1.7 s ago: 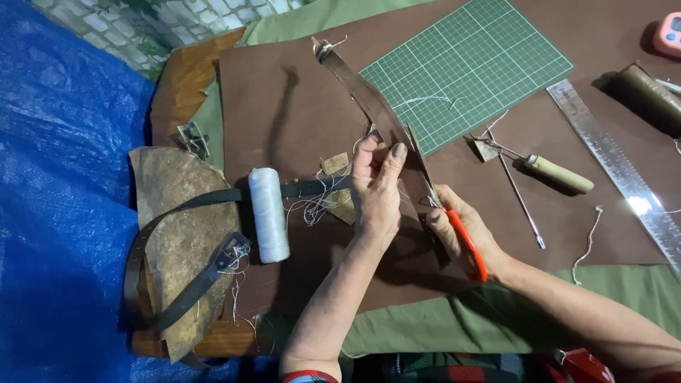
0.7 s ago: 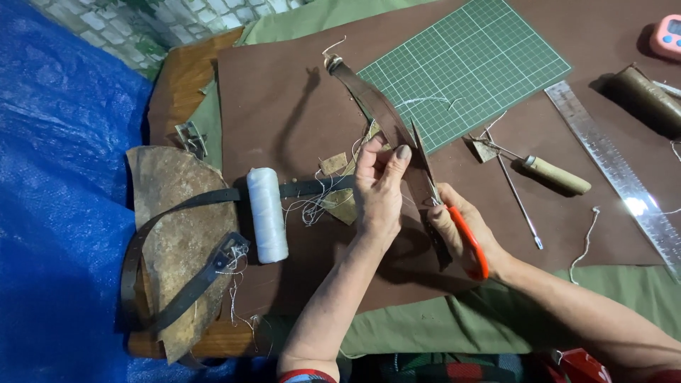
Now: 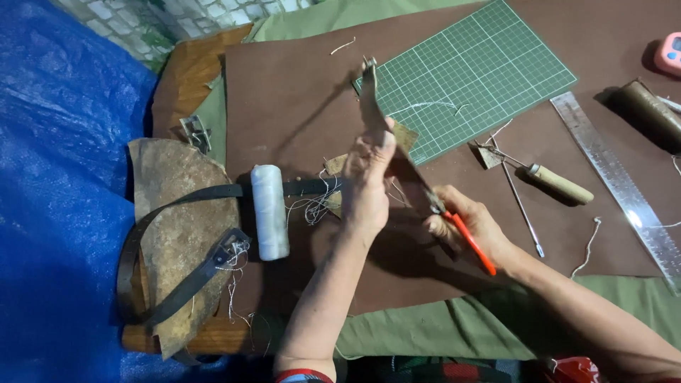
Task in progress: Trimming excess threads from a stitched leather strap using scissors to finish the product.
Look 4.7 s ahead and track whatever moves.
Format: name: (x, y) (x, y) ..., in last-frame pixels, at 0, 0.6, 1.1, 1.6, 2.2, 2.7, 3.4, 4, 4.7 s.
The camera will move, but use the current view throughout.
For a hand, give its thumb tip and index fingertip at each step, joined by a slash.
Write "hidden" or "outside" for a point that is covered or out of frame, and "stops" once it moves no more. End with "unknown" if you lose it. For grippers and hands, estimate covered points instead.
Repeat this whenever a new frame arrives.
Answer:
brown leather strap: (396, 157) (369, 117) (370, 119) (371, 111) (349, 111) (347, 114) (354, 119) (407, 100) (375, 114)
orange-handled scissors: (439, 206) (439, 209) (438, 208) (466, 188) (443, 200) (440, 202) (434, 205) (448, 193) (455, 191)
left hand: (392, 137)/(390, 138) (385, 141)/(384, 131) (383, 138)/(378, 129) (392, 151)/(369, 120) (372, 133)/(358, 116) (356, 133)/(351, 120) (360, 136)/(346, 120) (416, 154)/(399, 126) (382, 150)/(368, 122)
right hand: (427, 217)/(424, 200) (441, 225)/(417, 202) (443, 230)/(418, 202) (429, 218)/(442, 171) (417, 230)/(415, 191) (420, 238)/(416, 199) (421, 240)/(417, 212) (427, 224)/(429, 196) (448, 207)/(435, 179)

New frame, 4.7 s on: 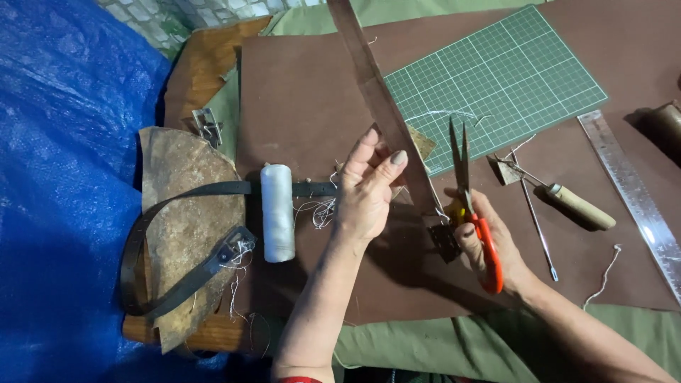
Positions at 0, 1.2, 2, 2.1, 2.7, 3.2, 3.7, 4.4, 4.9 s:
brown leather strap: (390, 122) (398, 126) (412, 125) (413, 124) (415, 147) (403, 124) (403, 125) (408, 128) (414, 137)
orange-handled scissors: (468, 207) (455, 217) (458, 218) (459, 220) (458, 219) (459, 223) (459, 222) (463, 223) (465, 226)
left hand: (395, 160)/(382, 130) (409, 161)/(389, 130) (426, 167)/(405, 136) (427, 167)/(408, 138) (423, 161)/(418, 151) (428, 166)/(417, 161) (427, 163)/(419, 161) (431, 167)/(425, 164) (425, 167)/(419, 165)
right hand: (459, 224)/(447, 192) (453, 249)/(435, 203) (455, 234)/(438, 202) (454, 235)/(438, 206) (453, 239)/(438, 201) (452, 240)/(434, 205) (453, 234)/(432, 215) (452, 236)/(433, 221) (471, 229)/(432, 228)

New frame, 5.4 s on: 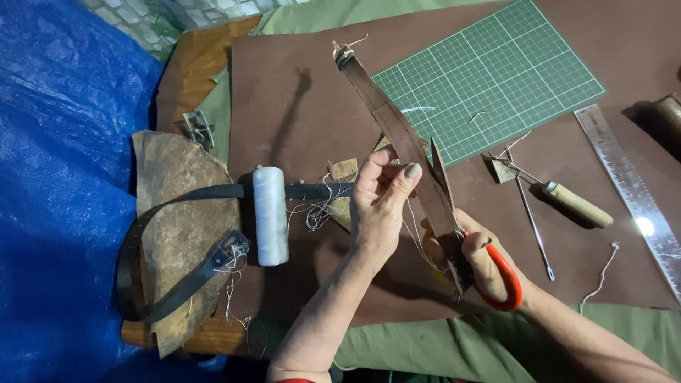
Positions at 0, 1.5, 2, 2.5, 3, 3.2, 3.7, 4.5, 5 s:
left hand: (417, 168)/(409, 158) (425, 175)/(408, 156) (427, 174)/(412, 152) (432, 176)/(417, 159) (412, 166)/(401, 167) (415, 168)/(403, 172) (411, 174)/(396, 170) (419, 173)/(410, 173) (415, 176)/(404, 170)
right hand: (470, 229)/(424, 232) (459, 232)/(442, 244) (464, 224)/(432, 228) (457, 235)/(436, 230) (461, 237)/(431, 239) (462, 238)/(429, 235) (456, 246)/(435, 245) (469, 228)/(440, 241) (479, 230)/(443, 255)

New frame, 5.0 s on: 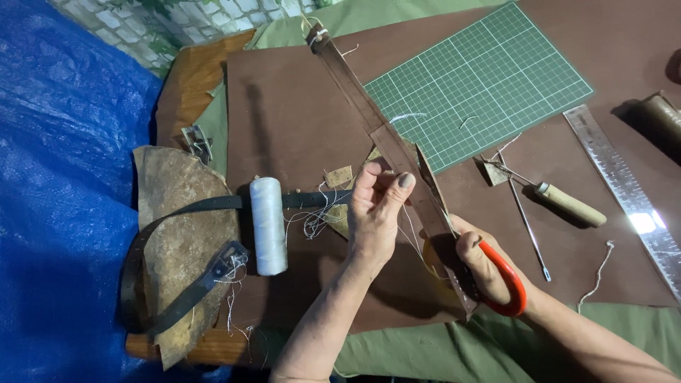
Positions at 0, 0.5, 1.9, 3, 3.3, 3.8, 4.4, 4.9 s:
left hand: (406, 181)/(396, 176) (414, 184)/(402, 175) (418, 186)/(401, 174) (405, 184)/(394, 191) (403, 185)/(389, 190) (410, 188)/(401, 191) stops
right hand: (467, 233)/(436, 258) (467, 229)/(437, 250) (455, 238)/(439, 247) (469, 246)/(427, 251) (479, 236)/(433, 259) (472, 239)/(434, 262) (470, 243)/(432, 236) (465, 241)/(438, 242)

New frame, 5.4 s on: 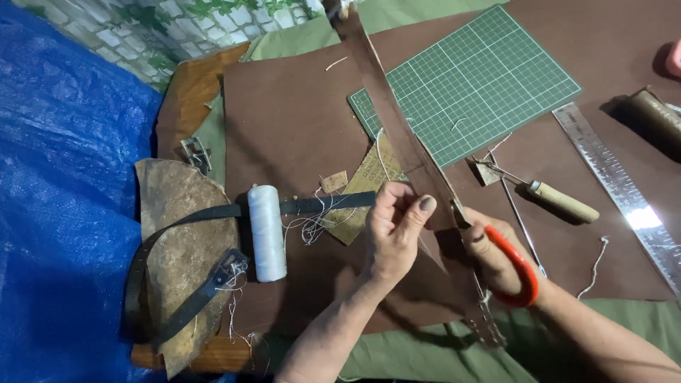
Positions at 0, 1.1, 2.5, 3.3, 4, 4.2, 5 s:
brown leather strap: (418, 168) (384, 152) (403, 126) (421, 131) stops
orange-handled scissors: (465, 221) (481, 190) (472, 204) (465, 214) (469, 214) stops
left hand: (430, 198)/(419, 204) (393, 167)/(382, 161) (415, 154)/(402, 146) (434, 165)/(422, 154) (442, 168)/(429, 157) (442, 168)/(429, 158) (442, 167)/(429, 147)
right hand: (467, 225)/(430, 221) (454, 219)/(453, 190) (458, 227)/(453, 186) (453, 233)/(445, 179) (463, 226)/(445, 190) (457, 226)/(442, 193) (472, 226)/(442, 193)

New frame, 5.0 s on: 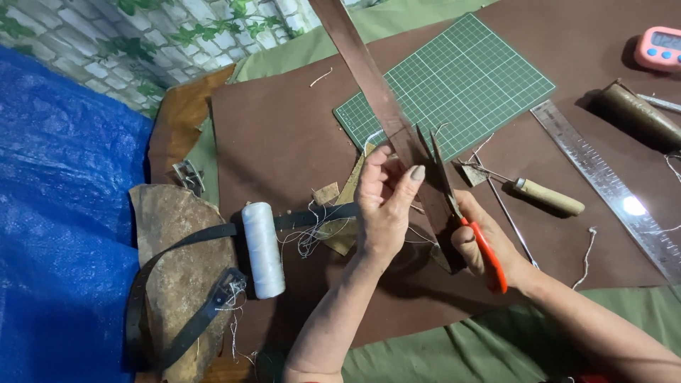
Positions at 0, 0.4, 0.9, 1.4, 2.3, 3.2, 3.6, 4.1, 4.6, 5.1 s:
brown leather strap: (400, 134) (408, 134) (409, 134) (408, 136) (409, 137) (406, 137) (412, 138) (414, 138) (415, 139) (403, 178)
left hand: (423, 169)/(409, 151) (430, 174)/(408, 150) (429, 175)/(408, 149) (430, 173)/(410, 149) (432, 176)/(409, 151) (430, 176)/(405, 149) (436, 178)/(411, 154) (437, 178)/(411, 154) (438, 179)/(414, 155) (396, 161)/(405, 167)
right hand: (457, 223)/(428, 194) (452, 228)/(432, 188) (451, 224)/(428, 185) (451, 230)/(434, 186) (446, 221)/(432, 192) (467, 225)/(438, 201) (457, 225)/(433, 190) (451, 220)/(435, 184) (459, 210)/(437, 195) (439, 232)/(430, 200)

